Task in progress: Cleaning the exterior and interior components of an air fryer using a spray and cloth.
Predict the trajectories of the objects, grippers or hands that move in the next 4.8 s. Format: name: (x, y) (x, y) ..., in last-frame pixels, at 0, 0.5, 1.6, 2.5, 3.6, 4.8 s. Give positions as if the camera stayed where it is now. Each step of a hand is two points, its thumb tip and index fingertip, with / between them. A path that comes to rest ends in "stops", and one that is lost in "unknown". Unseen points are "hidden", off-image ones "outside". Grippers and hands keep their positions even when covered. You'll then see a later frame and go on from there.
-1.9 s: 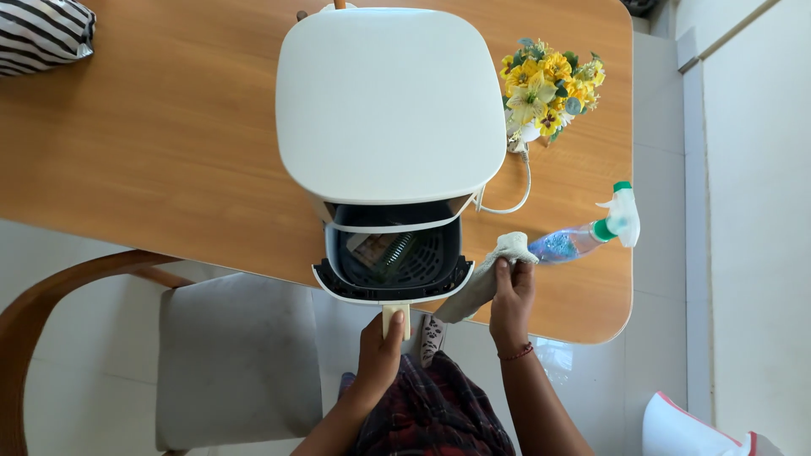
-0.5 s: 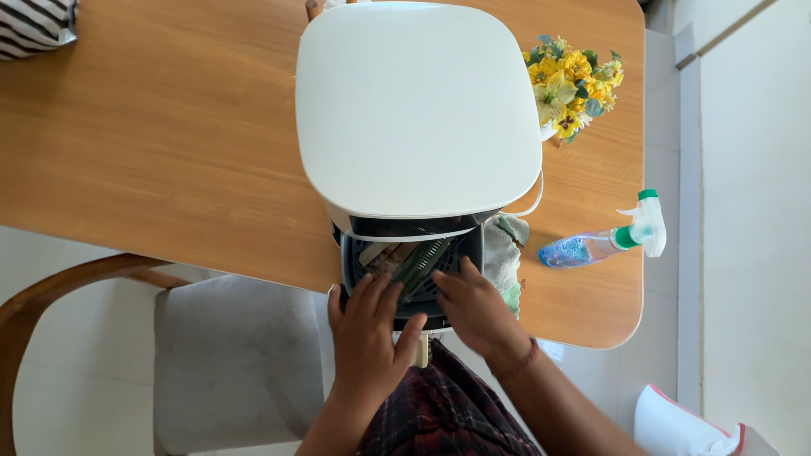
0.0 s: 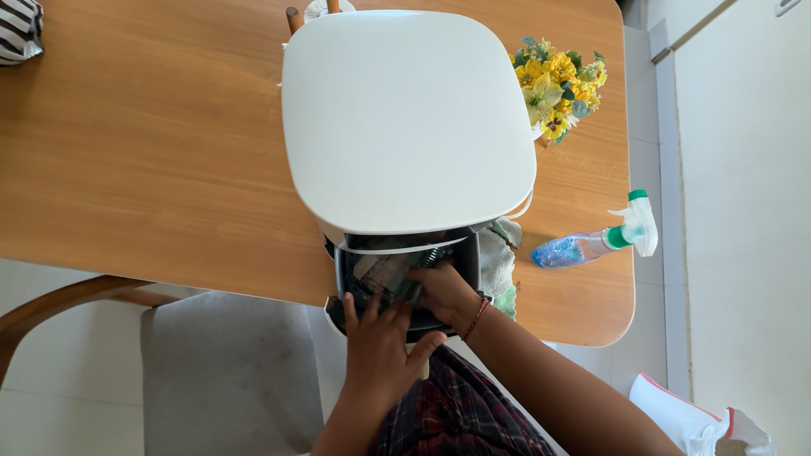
clear plastic food container: (395, 275) (408, 281) (591, 357) (646, 237) (547, 96) (559, 77)
air fryer basket with cream handle: (405, 289) (423, 287) stops
left hand: (440, 335)/(403, 302) (398, 337)/(378, 297) (548, 414)/(538, 356) (623, 269)/(586, 250) (587, 147)/(542, 145) (586, 354)/(520, 324)
right hand: (406, 268)/(410, 260) (434, 267)/(436, 252) (612, 371)/(601, 326) (658, 248)/(640, 221) (562, 113)/(553, 111) (527, 316)/(507, 293)

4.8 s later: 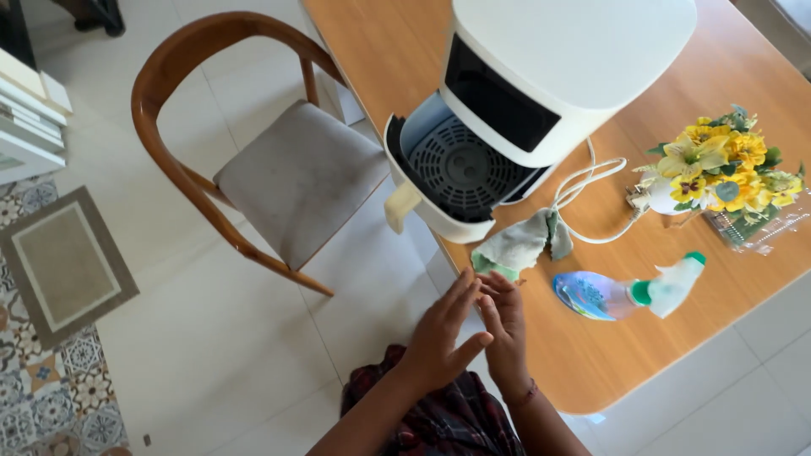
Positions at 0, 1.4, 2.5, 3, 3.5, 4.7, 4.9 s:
air fryer basket with cream handle: (450, 171) (450, 171) (422, 156) (411, 145) (408, 138) (410, 100) (410, 100)
grey perforated crisper plate: (463, 167) (463, 167) (463, 167) (463, 167) (432, 174) (423, 163) (415, 162)
left hand: (489, 336)/(472, 279) (426, 90)/(422, 59) (387, 149)/(393, 120) (381, 150)/(389, 124) (375, 141)/(380, 120) (362, 116)/(375, 97) (363, 125)/(373, 143)
right hand: (484, 299)/(490, 273) (507, 169)/(527, 171) (448, 216)/(477, 209) (441, 169)/(466, 154) (407, 187)/(426, 179) (401, 156)/(422, 178) (395, 155)/(416, 178)

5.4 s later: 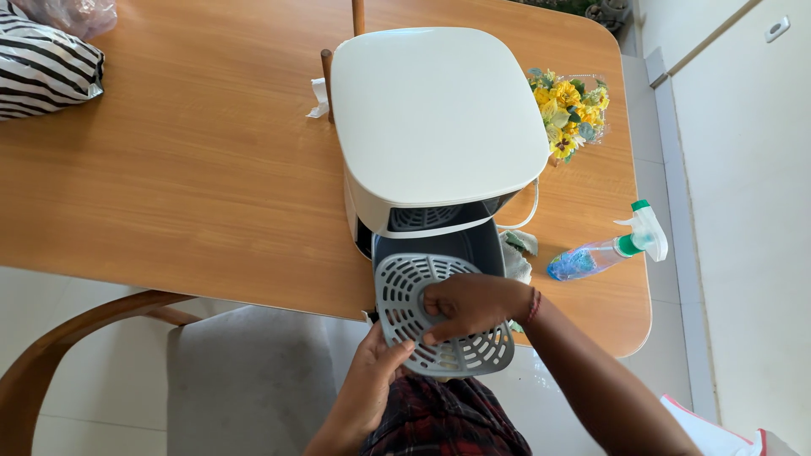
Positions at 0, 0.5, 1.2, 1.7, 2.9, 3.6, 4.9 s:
grey-green cleaning cloth: (517, 260) (517, 265) (535, 277) (537, 285) (532, 261) stops
air fryer basket with cream handle: (438, 272) (438, 272) (438, 272) (438, 272) (451, 279) (524, 338) (539, 364)
grey perforated crisper plate: (441, 312) (390, 321) (366, 323) (327, 315) (331, 318) (322, 337) (357, 353)
left hand: (407, 340)/(413, 316) (342, 364)/(349, 329) (299, 371)/(317, 327) (258, 374)/(283, 332) (265, 379)/(287, 342) (280, 415)/(286, 367) (356, 420)/(342, 387)
right hand: (427, 342)/(444, 319) (511, 279)/(524, 251) (524, 275)/(529, 269) (544, 258)/(543, 260) (447, 360)/(438, 367) (559, 412)/(556, 415) (592, 442)/(587, 437)

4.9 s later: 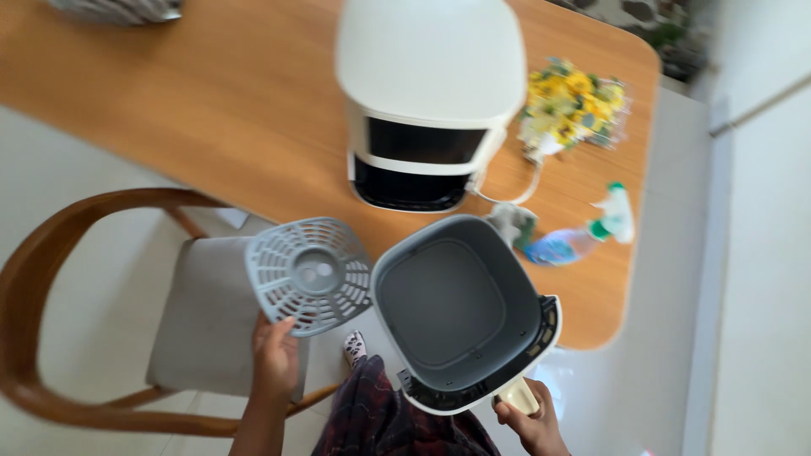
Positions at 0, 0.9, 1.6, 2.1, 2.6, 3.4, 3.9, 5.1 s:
air fryer basket with cream handle: (459, 310) (274, 205) (278, 189) (275, 175) (268, 169) (238, 149) (251, 152) (221, 143)
grey perforated crisper plate: (312, 274) (241, 194) (260, 175) (263, 171) (253, 171) (260, 168) (260, 168) (242, 164)
left hand: (291, 321)/(288, 293) (195, 217)/(205, 198) (232, 184)/(235, 169) (245, 176)/(248, 175) (246, 176)/(205, 163) (282, 203)/(284, 197) (395, 253)/(399, 249) (262, 208)/(286, 217)
right hand: (500, 405)/(502, 406) (311, 258)/(323, 243) (307, 237)/(315, 247) (297, 224)/(307, 236) (299, 219)/(306, 227) (350, 243)/(354, 234) (547, 275)/(595, 281) (352, 231)/(360, 215)

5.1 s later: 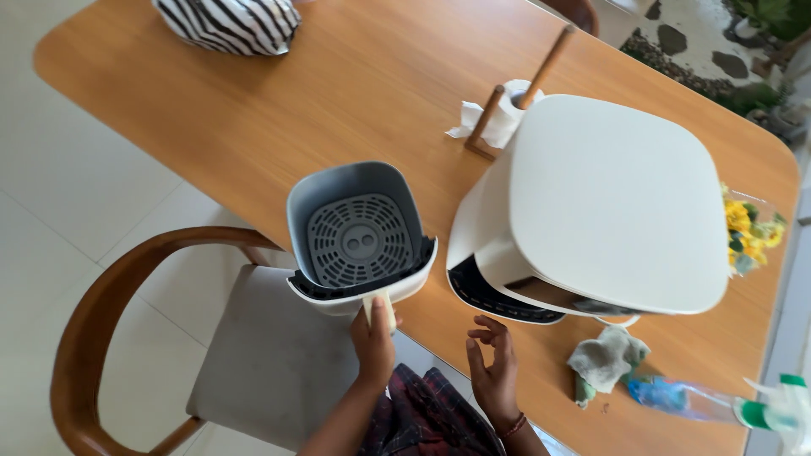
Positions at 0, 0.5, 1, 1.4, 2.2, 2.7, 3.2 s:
air fryer basket with cream handle: (359, 237) (328, 321) outside outside outside outside outside
grey perforated crisper plate: (360, 242) (333, 312) outside outside outside outside outside
left hand: (376, 299)/(393, 306) (329, 399)/(346, 396) outside outside outside outside outside
right hand: (470, 341)/(480, 323) (478, 354)/(478, 333) outside outside outside outside outside

